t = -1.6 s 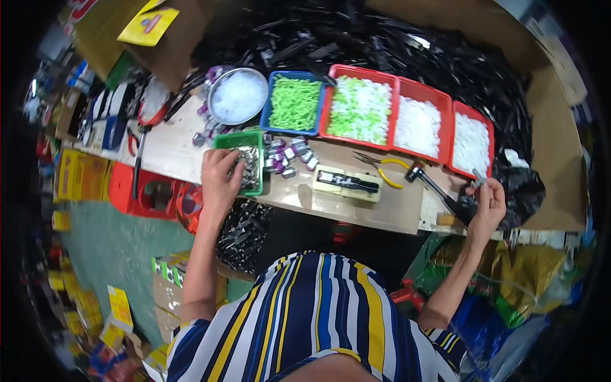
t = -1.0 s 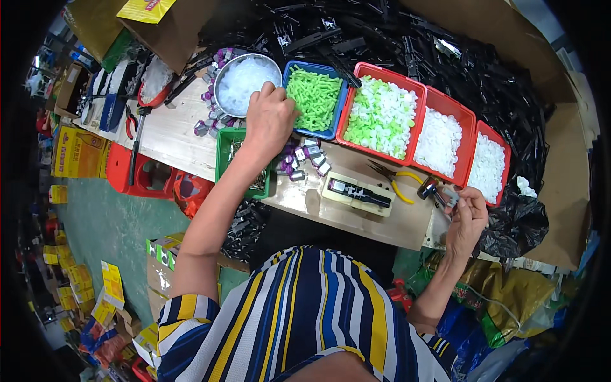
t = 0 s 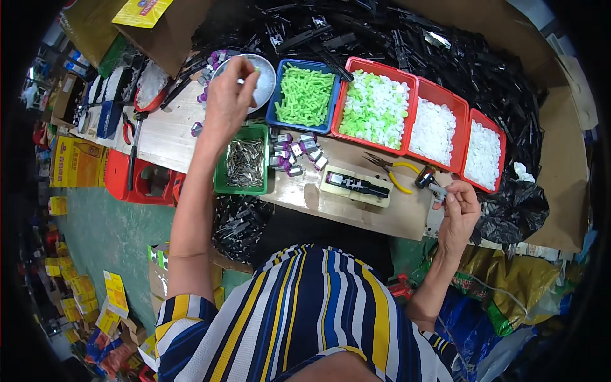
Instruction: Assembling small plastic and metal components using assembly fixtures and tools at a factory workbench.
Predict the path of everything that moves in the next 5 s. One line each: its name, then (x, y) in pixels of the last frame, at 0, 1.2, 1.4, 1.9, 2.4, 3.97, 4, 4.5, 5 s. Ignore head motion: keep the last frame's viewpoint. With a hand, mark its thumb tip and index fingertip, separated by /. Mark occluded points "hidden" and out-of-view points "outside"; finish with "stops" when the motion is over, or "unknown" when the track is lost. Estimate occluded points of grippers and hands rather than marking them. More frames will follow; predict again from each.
grey plastic slider part: (438, 191) (389, 179) (398, 185) (379, 175) (371, 180) (367, 193) (367, 194) (382, 192) (378, 191)
green plastic stick: (256, 70) hidden hidden (290, 131) (351, 173) (352, 188) stops
small metal spring: (241, 81) (219, 117) hidden hidden hidden hidden hidden hidden hidden
left hand: (258, 75)/(252, 74) (242, 104)/(244, 91) (245, 100)/(251, 89) (273, 128)/(273, 108) (338, 172)/(337, 146) (344, 187)/(350, 180) (345, 188)/(352, 181) (352, 205)/(355, 190) (350, 203)/(355, 191)
right hand: (449, 192)/(451, 185) (404, 180)/(401, 169) (408, 186)/(406, 176) (393, 176)/(389, 165) (383, 184)/(380, 172) (369, 211)/(376, 192) (369, 211)/(376, 193) (389, 205)/(395, 190) (383, 203)/(390, 188)

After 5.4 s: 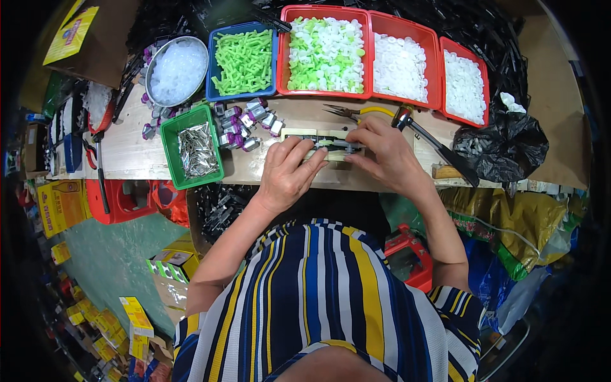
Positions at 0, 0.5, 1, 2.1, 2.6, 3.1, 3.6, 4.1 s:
grey plastic slider part: (347, 145) (348, 145) (345, 145) (335, 146) (326, 145) (324, 146) (349, 145) (349, 146)
green plastic stick: (322, 144) (325, 143) (326, 143) (324, 143) (327, 144) (331, 144) (335, 145) hidden
left hand: (321, 164)/(324, 150) (319, 164)/(322, 150) (319, 165)/(322, 150) (320, 164)/(323, 149) (320, 164)/(323, 150) (320, 164)/(322, 151) (324, 150)/(325, 139) (322, 144)/(323, 138)
right hand: (353, 158)/(353, 137) (356, 156)/(356, 138) (360, 157)/(359, 142) (340, 148)/(341, 138) (335, 143)/(338, 137) (337, 145)/(338, 138) (350, 160)/(354, 137) (350, 158)/(351, 136)

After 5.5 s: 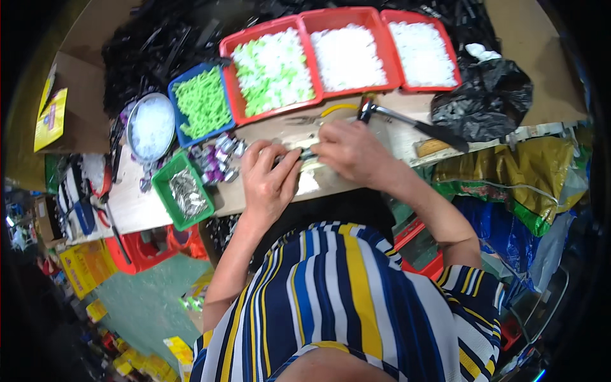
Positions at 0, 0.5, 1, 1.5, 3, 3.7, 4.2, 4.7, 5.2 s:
black plastic casing half: hidden hidden (459, 4) (268, 102) (280, 126) (280, 135) stops
black plastic casing cover: hidden hidden hidden hidden hidden (354, 67) (286, 142) (296, 149) (287, 159)
left hand: (296, 165)/(296, 152) (272, 178)/(270, 163) (257, 174)/(251, 160) (275, 146)/(286, 130) (248, 156)/(246, 148) (263, 142)/(253, 119) (260, 146)/(260, 126) (236, 168)/(225, 151) (236, 172)/(228, 158)
right hand: (323, 162)/(317, 149) (442, 17)/(454, 12) (457, 4)/outside (292, 150)/(292, 96) (452, 33)/(464, 34) (357, 81)/(352, 57) (299, 158)/(289, 129) (311, 155)/(304, 136) (299, 168)/(292, 148)

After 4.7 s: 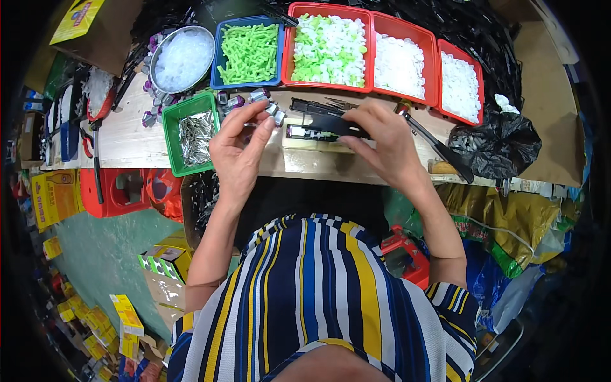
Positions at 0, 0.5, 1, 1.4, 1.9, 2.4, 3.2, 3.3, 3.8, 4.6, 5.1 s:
small black-handled hammer: (432, 140) (432, 140) (432, 140) (432, 140) (432, 140) (425, 134) (398, 137) (384, 143) (376, 144) (377, 134) (358, 148)
black plastic casing cover: (336, 125) (319, 133) (323, 134) (324, 133) (324, 133) (328, 134) (328, 134) (328, 134) (328, 133) (324, 134) (319, 134)
left hand: (272, 122)/(266, 102) (267, 128)/(263, 111) (308, 144)/(310, 131) (319, 157)/(324, 140) (321, 151)/(324, 135) (325, 153)/(325, 135) (325, 153)/(325, 135) (324, 153)/(326, 135) (326, 153)/(327, 135) (332, 162)/(336, 141) (333, 161)/(338, 143)
right hand: (348, 137)/(350, 116) (328, 146)/(328, 125) (328, 145)/(327, 126) (331, 145)/(327, 125) (331, 144)/(329, 127) (429, 142)/(430, 129) (399, 155)/(392, 125) (394, 158)/(387, 126) (385, 154)/(374, 123) (382, 146)/(373, 112) (359, 149)/(341, 119)

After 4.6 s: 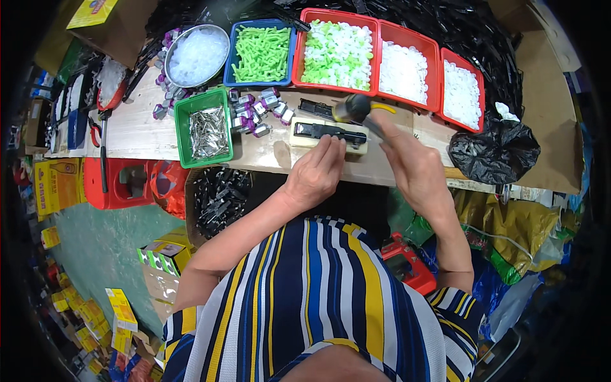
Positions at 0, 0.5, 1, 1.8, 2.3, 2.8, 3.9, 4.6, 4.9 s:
small black-handled hammer: (382, 134) (363, 148) (373, 132) (382, 135) (384, 161) (406, 153) (443, 149) stops
yellow-handled needle-nose pliers: (376, 108) (376, 108) (376, 108) (376, 108) (376, 108) (376, 108) (371, 113) (400, 139) (385, 154)
black casing half with fitted parts: hidden hidden hidden hidden hidden hidden (319, 111) (325, 140) (336, 150)
black plastic casing cover: (330, 135) (325, 135) (331, 135) (334, 133) (337, 133) (336, 134) (317, 109) (325, 138) (336, 149)
left hand: (337, 163)/(342, 142) (338, 162)/(344, 144) (326, 156)/(331, 139) (316, 148)/(318, 132) (331, 153)/(336, 132) (330, 154)/(334, 131) (305, 90)/(324, 84) (341, 145)/(341, 120) (355, 161)/(351, 137)
right hand: (386, 147)/(378, 114) (364, 150)/(347, 121) (372, 140)/(364, 108) (375, 148)/(366, 119) (400, 161)/(395, 136) (403, 159)/(401, 129) (375, 132)/(380, 123) (403, 166)/(394, 152) (397, 173)/(382, 151)

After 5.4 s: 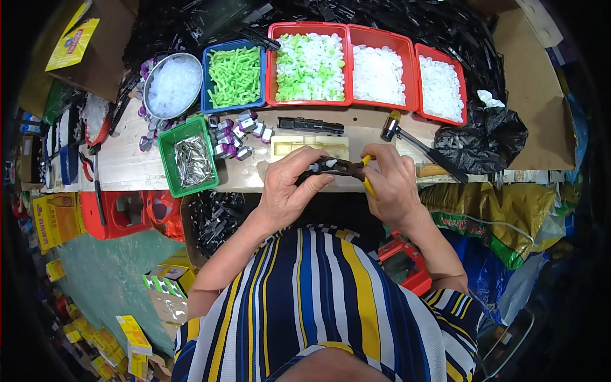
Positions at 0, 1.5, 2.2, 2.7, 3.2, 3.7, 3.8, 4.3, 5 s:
yellow-handled needle-nose pliers: (360, 172) (371, 131) (362, 132) (353, 132) stops
black plastic casing half: (311, 125) (311, 125) (309, 121) (302, 149) (305, 149) hidden hidden hidden (312, 147)
purple and silver component: hidden hidden hidden (240, 132) (286, 147) stops
left hand: (333, 178)/(327, 157) (234, 233)/(229, 222) (248, 130)/(246, 122) (254, 124)/(251, 115) (284, 156)/(281, 140) (285, 147)/(286, 146) (280, 144)/(280, 143) (279, 162)/(277, 148) (290, 165)/(285, 148)
right hand: (372, 184)/(366, 172) (381, 147)/(382, 132) (332, 130)/(335, 120) (330, 153)/(332, 146) (326, 153)/(324, 141) (298, 157)/(292, 140) (295, 156)/(291, 140) (293, 155)/(291, 144) (297, 86)/(296, 80)

